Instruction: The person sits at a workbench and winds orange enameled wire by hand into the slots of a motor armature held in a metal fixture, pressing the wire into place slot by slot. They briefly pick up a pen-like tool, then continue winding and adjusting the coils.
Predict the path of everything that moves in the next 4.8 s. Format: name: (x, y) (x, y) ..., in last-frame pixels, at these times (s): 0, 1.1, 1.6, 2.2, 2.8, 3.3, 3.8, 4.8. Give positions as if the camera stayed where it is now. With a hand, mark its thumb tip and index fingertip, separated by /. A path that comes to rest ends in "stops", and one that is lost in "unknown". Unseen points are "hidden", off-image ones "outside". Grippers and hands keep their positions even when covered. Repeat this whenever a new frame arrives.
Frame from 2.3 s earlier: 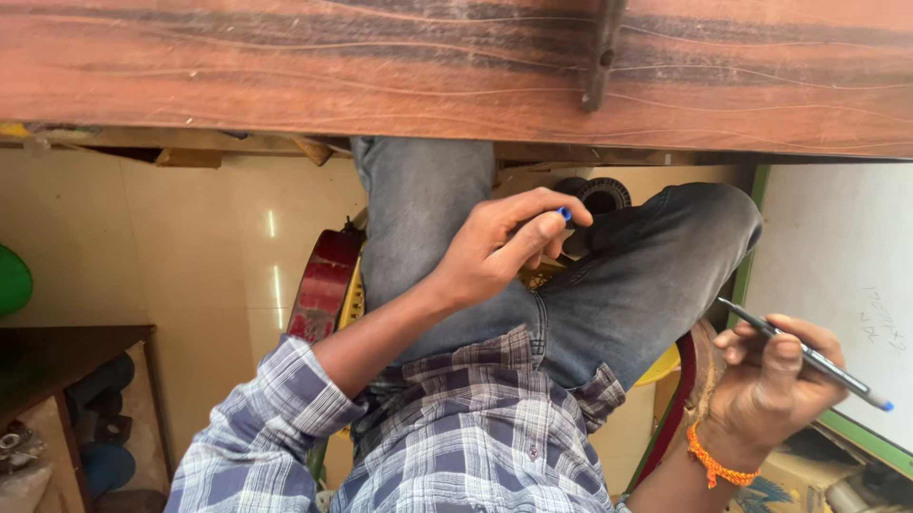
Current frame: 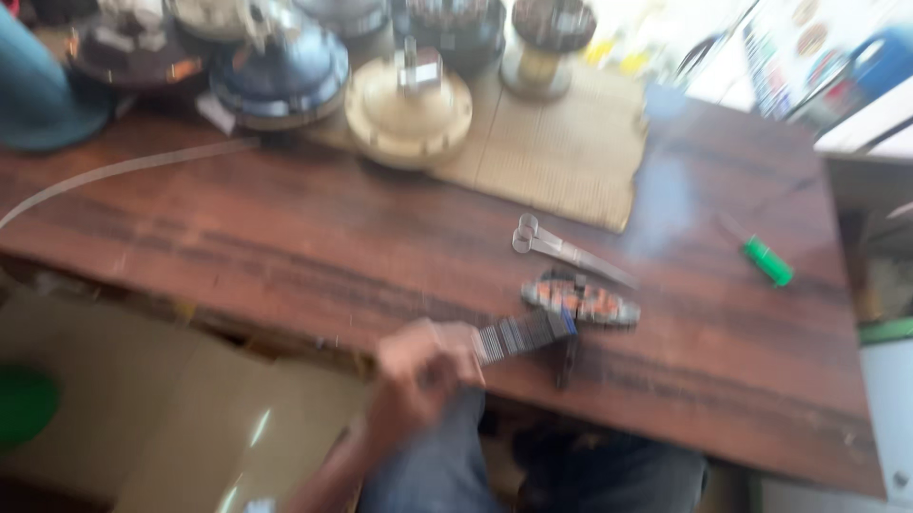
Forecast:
blue and black marker pen: (516, 338) (432, 256) stops
thin orange enameled wire: hidden hidden hidden hidden (634, 354) (630, 320) (616, 365) (630, 341)
left hand: (464, 369)/(460, 352) (525, 317)/(559, 290) (537, 313)/(548, 236) (580, 354)/(608, 314) (586, 345)/(602, 311) (585, 344)/(602, 307) (598, 352)/(608, 308) (603, 346)/(612, 315)

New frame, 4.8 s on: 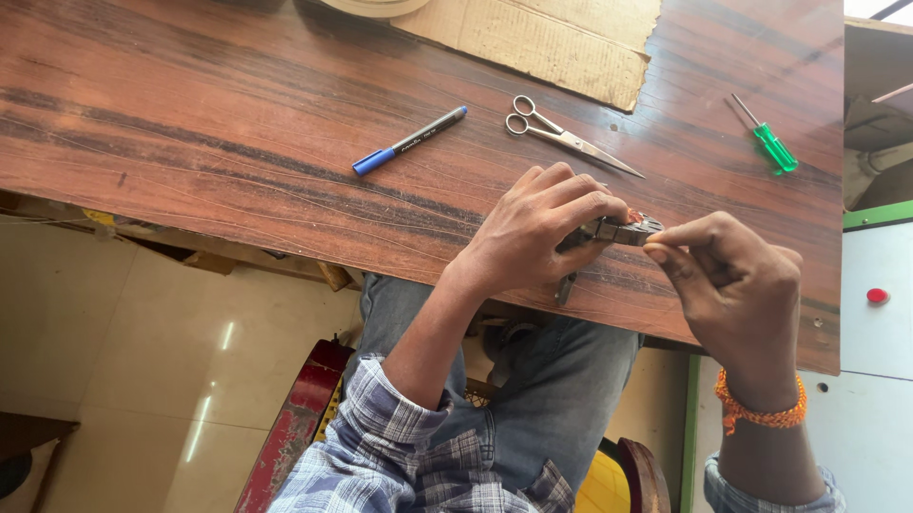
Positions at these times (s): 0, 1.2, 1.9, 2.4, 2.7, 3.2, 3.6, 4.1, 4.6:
thin orange enameled wire: (641, 239) (635, 174) (592, 232) (577, 244) (602, 245) (656, 246) (652, 231) (648, 211) (626, 185)
left hand: (606, 246)/(622, 211) (624, 197)/(625, 177) (587, 203)/(611, 197) (589, 203)/(605, 195) (584, 267)/(618, 218) (596, 241)/(623, 189) (605, 241)/(631, 201) (602, 238)/(626, 203) (621, 232)/(609, 202)
right hand: (656, 239)/(665, 240) (637, 155)/(648, 149) (597, 248)/(602, 243) (578, 268)/(571, 264) (608, 279)/(603, 275) (679, 256)/(677, 249) (654, 283)/(651, 275) (662, 204)/(666, 202) (646, 171)/(642, 166)

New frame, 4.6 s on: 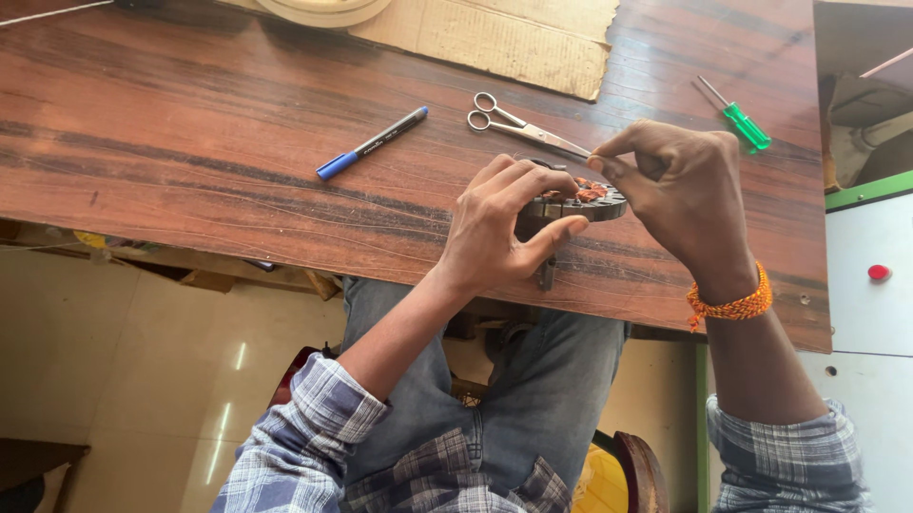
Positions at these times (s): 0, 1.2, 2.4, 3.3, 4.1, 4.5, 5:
thin orange enameled wire: (588, 171) (564, 234) (607, 178) (574, 201) (564, 249) (631, 239) (607, 211)
left hand: (583, 218)/(569, 189) (568, 190)/(588, 180) (582, 229)/(585, 190) (570, 187)/(586, 179) (581, 193)/(597, 179) (585, 224)/(598, 187) (574, 226)/(588, 189)
right hand: (605, 156)/(601, 152) (568, 251)/(566, 246) (623, 166)/(626, 163) (581, 214)/(586, 207) (577, 268)/(572, 265) (646, 244)/(651, 240) (620, 207)/(623, 204)

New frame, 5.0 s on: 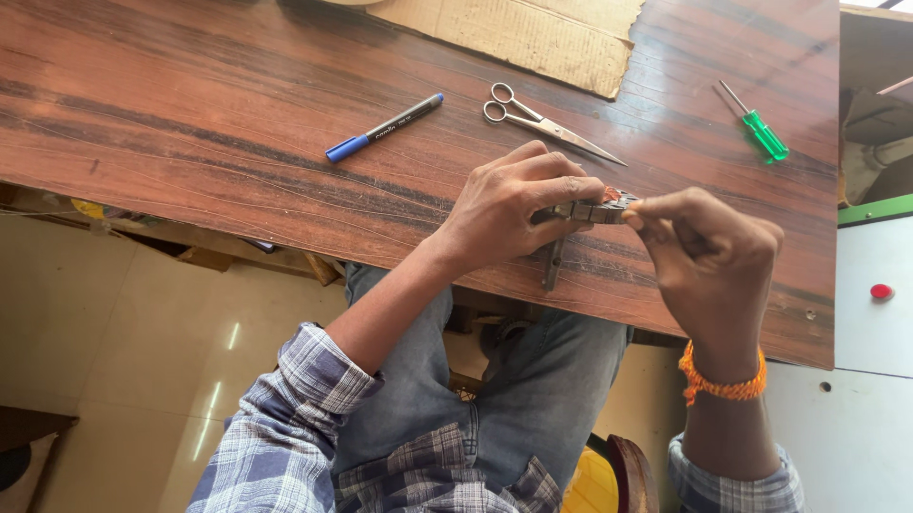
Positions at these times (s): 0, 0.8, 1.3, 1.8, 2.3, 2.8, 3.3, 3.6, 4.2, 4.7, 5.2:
thin orange enameled wire: (621, 212) (622, 176) (601, 167) (567, 216) (608, 248) (606, 208) (616, 195) (594, 169) (576, 197) (552, 238) (618, 245)
left hand: (584, 226)/(602, 189) (586, 228)/(597, 181) (601, 178)/(613, 163) (572, 184)/(591, 176) (583, 228)/(604, 181) (581, 224)/(598, 188) (582, 230)/(599, 189) (597, 207)/(576, 110) (568, 185)/(586, 172) (564, 184)/(581, 173) (583, 230)/(598, 190)
right hand: (635, 209)/(637, 207) (637, 166)/(640, 165) (608, 155)/(616, 152) (568, 234)/(571, 228) (623, 259)/(615, 254) (616, 208)/(620, 203) (629, 187)/(633, 188) (602, 155)/(603, 149) (588, 208)/(591, 199) (558, 258)/(549, 252) (633, 251)/(636, 247)

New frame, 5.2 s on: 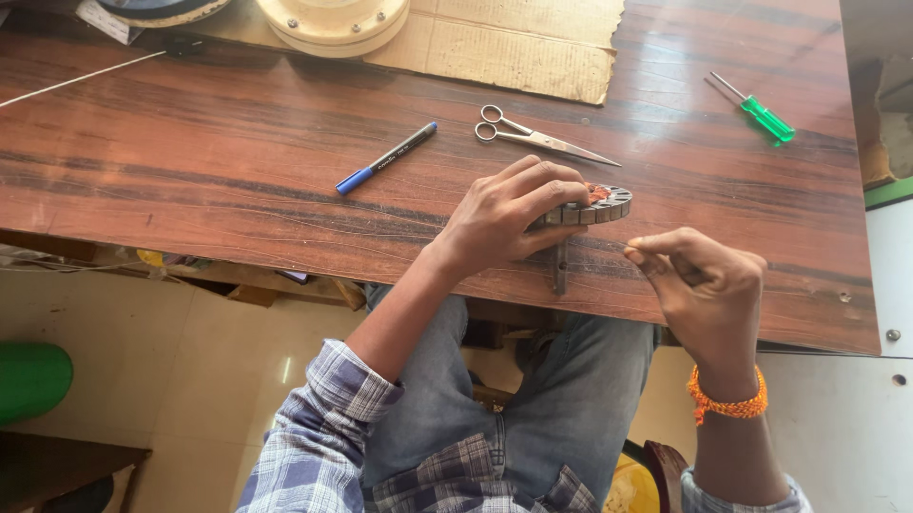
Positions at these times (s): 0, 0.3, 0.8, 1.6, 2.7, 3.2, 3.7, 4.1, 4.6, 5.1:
thin orange enameled wire: (618, 242) (597, 213) (596, 221) (589, 174) (629, 244) (610, 194) (573, 163) (567, 195) (556, 242) (631, 233)
left hand: (581, 231)/(589, 191) (572, 232)/(585, 193) (575, 236)/(585, 194) (594, 179)/(595, 168) (586, 227)/(597, 187) (569, 225)/(586, 189) (584, 175)/(573, 128) (564, 191)/(582, 181) (571, 194)/(587, 183) (581, 224)/(588, 182)
right hand: (634, 247)/(635, 243) (615, 213)/(609, 207) (612, 217)/(608, 215) (596, 163)/(601, 157) (650, 252)/(643, 245) (625, 190)/(625, 192) (584, 148)/(580, 141) (575, 198)/(578, 188) (565, 254)/(565, 247) (646, 236)/(656, 237)

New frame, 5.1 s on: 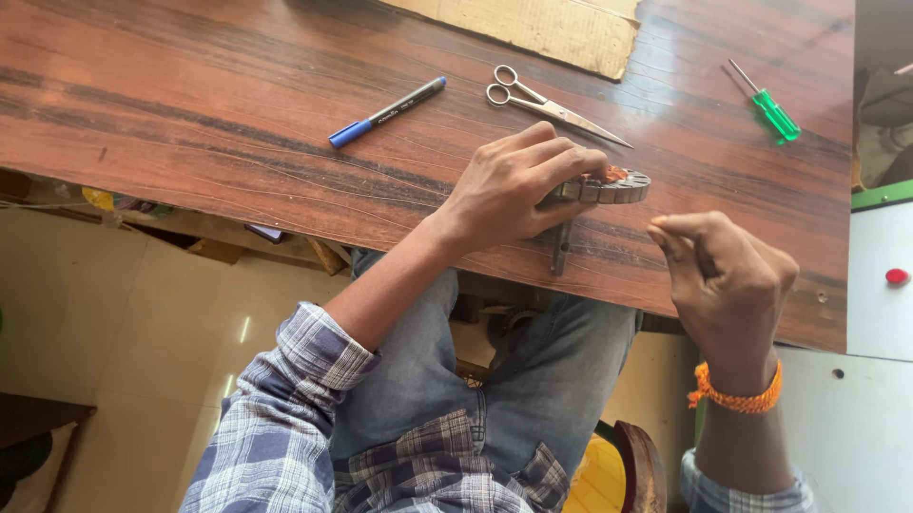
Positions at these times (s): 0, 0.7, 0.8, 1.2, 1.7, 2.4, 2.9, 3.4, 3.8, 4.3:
thin orange enameled wire: (641, 218) (620, 172) (622, 173) (640, 180) (636, 177) (635, 168) (629, 168) (635, 172) (635, 151) (621, 125)
left hand: (589, 205)/(604, 161) (590, 205)/(603, 158) (589, 206)/(603, 160) (592, 207)/(606, 158) (595, 203)/(609, 159) (595, 202)/(607, 159) (597, 203)/(608, 159) (597, 202)/(607, 160) (597, 202)/(608, 156) (619, 157)/(610, 122)
right hand: (655, 223)/(665, 224) (633, 160)/(646, 167) (637, 162)/(651, 172) (651, 174)/(669, 187) (649, 169)/(664, 179) (652, 158)/(665, 169) (643, 155)/(658, 159) (650, 162)/(664, 166) (652, 132)/(664, 144) (628, 105)/(644, 110)

